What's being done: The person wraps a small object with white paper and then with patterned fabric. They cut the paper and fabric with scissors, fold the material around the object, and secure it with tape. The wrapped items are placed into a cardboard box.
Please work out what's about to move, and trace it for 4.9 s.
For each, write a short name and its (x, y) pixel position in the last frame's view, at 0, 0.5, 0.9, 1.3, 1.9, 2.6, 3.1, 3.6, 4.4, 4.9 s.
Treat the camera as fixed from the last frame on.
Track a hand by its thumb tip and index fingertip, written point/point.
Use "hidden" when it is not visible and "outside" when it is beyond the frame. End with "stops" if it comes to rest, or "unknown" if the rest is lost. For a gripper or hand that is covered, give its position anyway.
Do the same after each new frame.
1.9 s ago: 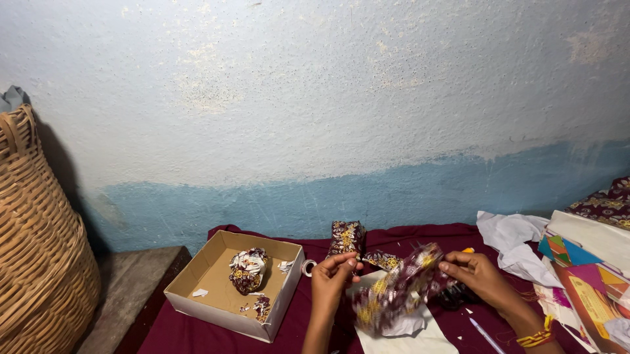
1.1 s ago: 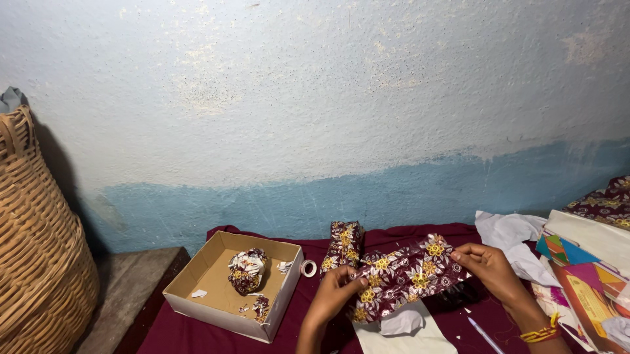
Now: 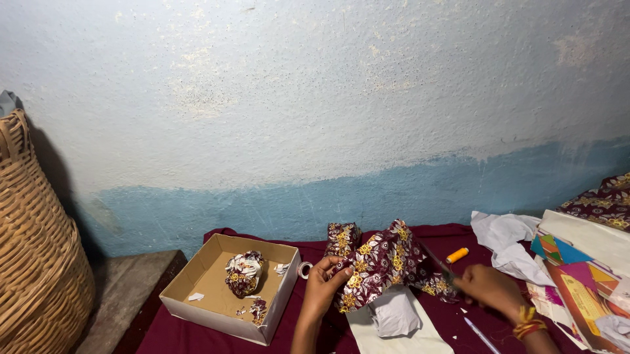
black-handled scissors: (446, 273) (435, 270) (407, 294) (406, 285) (406, 284) (409, 290) (406, 300) (404, 301) (403, 296) (450, 272)
wide maroon floral fabric piece: (381, 265) (342, 242) (329, 248) (350, 253) (355, 241) (344, 257) (348, 263) (359, 271) (356, 289) (356, 286)
left hand: (349, 271)/(347, 264) (323, 254)/(319, 249) (310, 253)/(302, 245) (330, 257)/(326, 251) (326, 257)/(324, 250) (328, 265)/(333, 258) (335, 264)/(337, 263) (346, 266)/(345, 274) (351, 275)/(351, 279) (337, 259)/(336, 258)
right hand: (454, 280)/(467, 288) (446, 277)/(443, 293) (434, 301)/(426, 323) (429, 292)/(421, 313) (418, 291)/(426, 313) (421, 297)/(428, 318) (415, 311)/(429, 323) (416, 312)/(427, 326) (411, 305)/(424, 320) (451, 282)/(477, 293)

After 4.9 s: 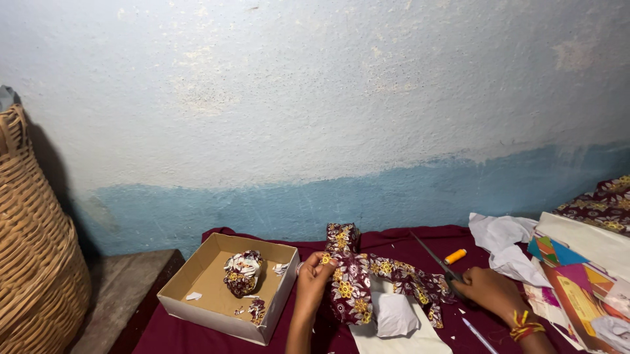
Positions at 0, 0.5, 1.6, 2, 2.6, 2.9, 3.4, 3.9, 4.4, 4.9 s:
black-handled scissors: (448, 272) (456, 282) stops
wide maroon floral fabric piece: (354, 287) (350, 284) (410, 271) (530, 250) (537, 283) (541, 279) (565, 291) stops
narrow maroon floral fabric strip: (402, 272) (402, 272) (402, 272) (402, 272) (419, 283) (419, 282) (415, 281) (410, 281) (415, 271) (414, 273)
left hand: (335, 260)/(334, 259) (329, 255)/(328, 257) (367, 275)/(363, 255) (372, 279)/(365, 262) (377, 277)/(371, 270) (372, 275)/(362, 252) (374, 284)/(373, 280) (367, 272)/(361, 267) (357, 266)/(353, 255) (355, 280)/(358, 274)
right hand: (448, 283)/(474, 294) (416, 297)/(410, 260) (420, 276)/(414, 262) (541, 269)/(549, 237) (453, 285)/(450, 266) (483, 290)/(490, 287) (422, 292)/(421, 265) (424, 279)/(421, 272) (446, 263)/(445, 247) (447, 262)/(446, 250)

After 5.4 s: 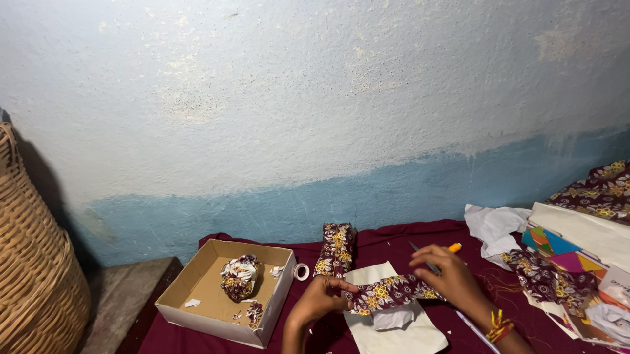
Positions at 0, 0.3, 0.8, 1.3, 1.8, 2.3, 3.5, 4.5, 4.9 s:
left hand: (351, 306)/(355, 292) (349, 306)/(356, 292) (348, 308)/(354, 294) (350, 312)/(355, 297) (360, 314)/(362, 303) (363, 308)/(362, 301) (373, 292)/(368, 302) (369, 298)/(366, 295) (379, 324)/(363, 309)
right hand: (416, 275)/(413, 265) (389, 309)/(378, 293) (384, 321)/(369, 290) stops

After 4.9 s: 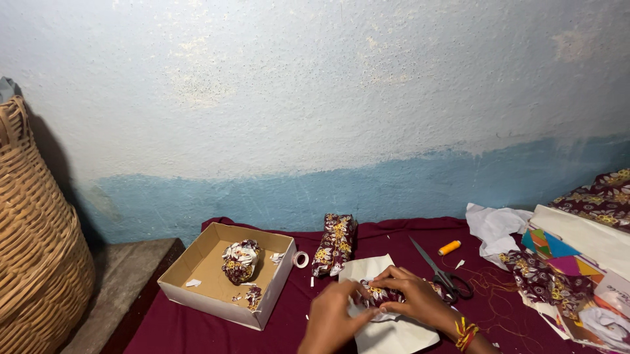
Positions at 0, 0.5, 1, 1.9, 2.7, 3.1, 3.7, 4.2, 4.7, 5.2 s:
cream sheet with floral reverse: (387, 311) (386, 305) (379, 281) (382, 287) stops
left hand: (378, 314)/(363, 298) (388, 339)/(385, 336) (380, 306)/(382, 288) (379, 296)/(375, 290) (351, 287)/(347, 278) (374, 287)/(367, 279) (368, 288)/(359, 286) (367, 285)/(368, 286) (363, 282)/(363, 273) (365, 281)/(364, 274)
right hand: (382, 313)/(369, 283) (382, 311)/(374, 282) (386, 296)/(382, 289) (392, 301)/(388, 292) (389, 294)/(386, 287) (388, 293)/(386, 286) (389, 293)/(386, 284) (390, 294)/(387, 285) (391, 288)/(387, 281) (399, 288)/(391, 277)

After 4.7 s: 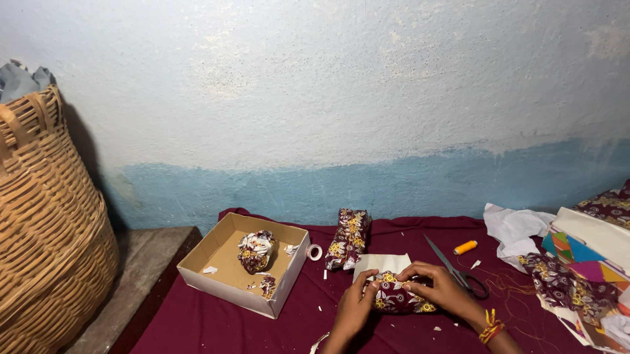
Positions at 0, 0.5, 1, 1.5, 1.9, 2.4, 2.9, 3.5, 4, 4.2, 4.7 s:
cream sheet with floral reverse: (392, 286) (392, 286) (392, 286) (394, 287) (394, 287) (398, 285) (400, 287) (396, 286) (399, 291) (402, 303) (402, 304)
left hand: (376, 280)/(376, 271) (378, 279)/(377, 273) (373, 277)/(375, 273) (374, 283)/(373, 278) (372, 293)/(373, 268) (413, 306)/(394, 274) (406, 304)/(391, 274) (400, 302)/(387, 274) (410, 315)/(396, 274) (402, 295)/(393, 275) (398, 303)/(396, 280)
right hand: (404, 287)/(400, 281) (412, 288)/(405, 277) (414, 289)/(408, 279) (415, 293)/(406, 281) (414, 292)/(406, 282) (417, 286)/(409, 275) (435, 298)/(429, 283) (423, 294)/(424, 292) (433, 291)/(431, 294) (437, 291)/(433, 293) (442, 295)/(436, 294)

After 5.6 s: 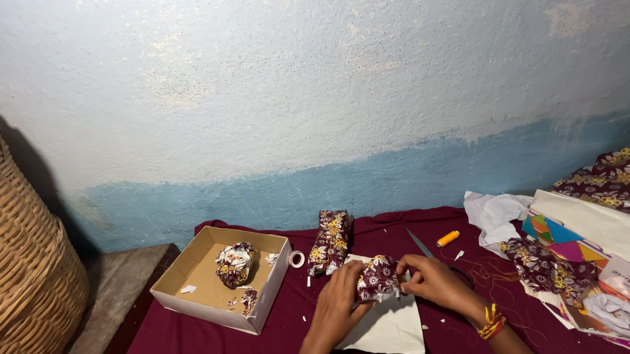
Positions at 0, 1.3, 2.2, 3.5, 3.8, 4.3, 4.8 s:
narrow maroon floral fabric strip: (378, 278) (391, 295) stops
white paper-wrapped bundle: (378, 284) (391, 302) stops
left hand: (374, 305)/(360, 265) (384, 324)/(380, 280) (364, 312)/(349, 257) (372, 293)/(363, 283) (353, 293)/(341, 285) (362, 302)/(357, 290) (364, 301)/(361, 283)
right hand: (403, 288)/(400, 276) (413, 297)/(399, 285) (393, 303)/(388, 284) stops

